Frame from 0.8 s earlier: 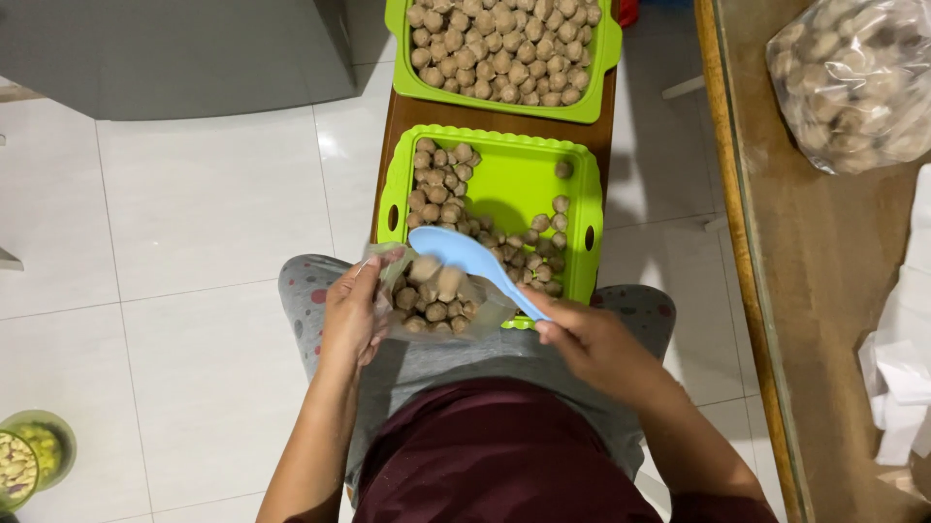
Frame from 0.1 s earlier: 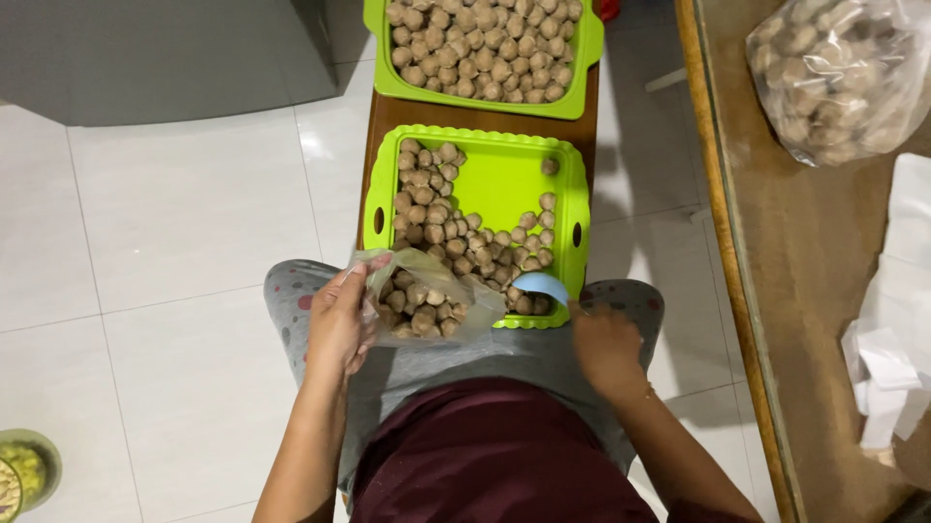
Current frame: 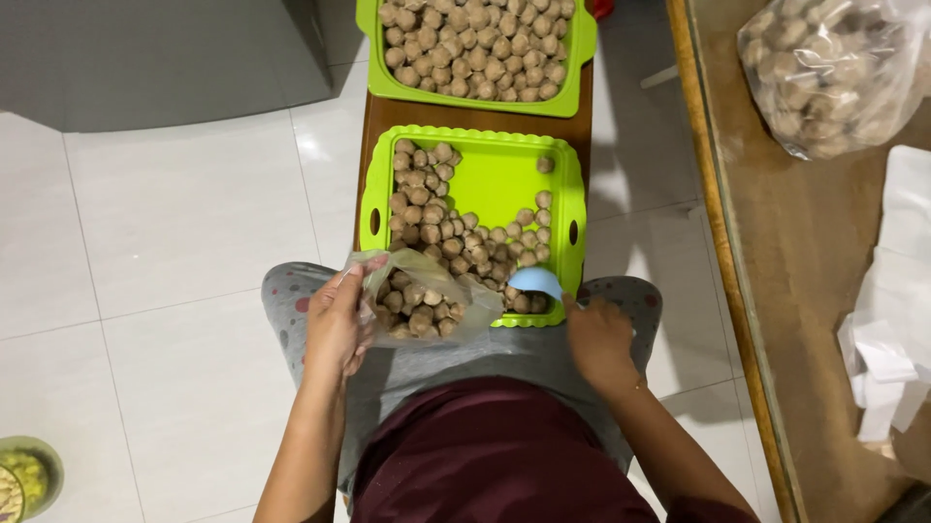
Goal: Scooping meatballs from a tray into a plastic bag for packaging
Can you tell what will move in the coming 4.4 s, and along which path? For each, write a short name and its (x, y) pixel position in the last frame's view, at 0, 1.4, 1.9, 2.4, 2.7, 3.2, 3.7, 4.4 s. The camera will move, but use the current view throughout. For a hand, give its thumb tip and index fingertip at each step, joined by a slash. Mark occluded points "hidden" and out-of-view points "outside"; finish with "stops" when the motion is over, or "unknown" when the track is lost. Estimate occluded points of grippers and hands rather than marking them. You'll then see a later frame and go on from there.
light blue plastic spoon: (544, 282) (506, 217) (514, 230) (508, 210) (550, 212) (517, 214) (498, 206) (505, 213)
right hand: (581, 315)/(569, 302) (524, 246)/(521, 234) (553, 284)/(544, 256) (553, 282)/(542, 244) (573, 262)/(570, 236) (537, 248)/(533, 233) (523, 234)/(518, 222) (542, 254)/(532, 236)

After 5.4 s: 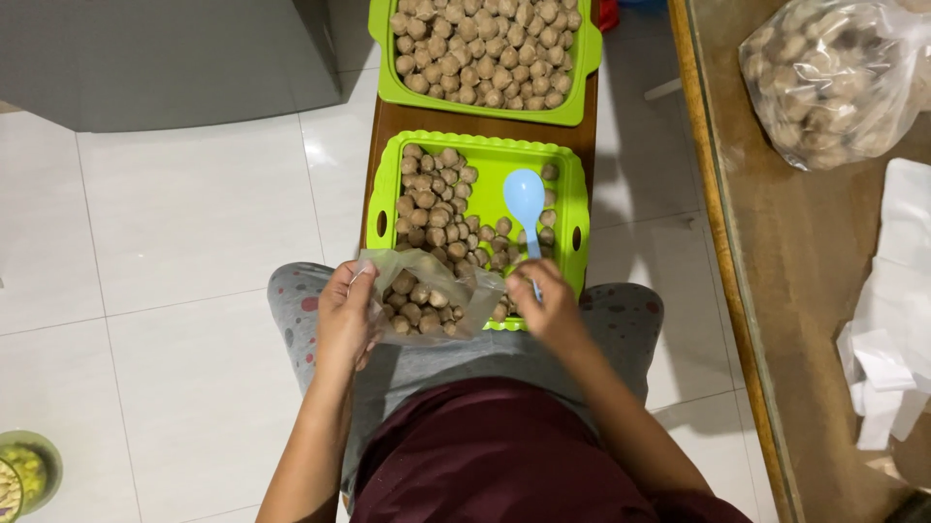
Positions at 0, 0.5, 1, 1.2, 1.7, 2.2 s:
clear plastic bag of meatballs: (426, 299) (417, 308) (433, 318) (440, 338) (494, 366) (521, 372)
left hand: (367, 267)/(382, 274) (373, 279)/(381, 290) (378, 316)/(364, 324) (383, 318)/(387, 341) (426, 360)/(432, 364) (490, 434)/(487, 432)
right hand: (511, 286)/(510, 280) (434, 332)/(458, 302) (504, 316)/(504, 310) (511, 353)/(510, 320) (558, 390)/(559, 370) (586, 410)/(591, 380)

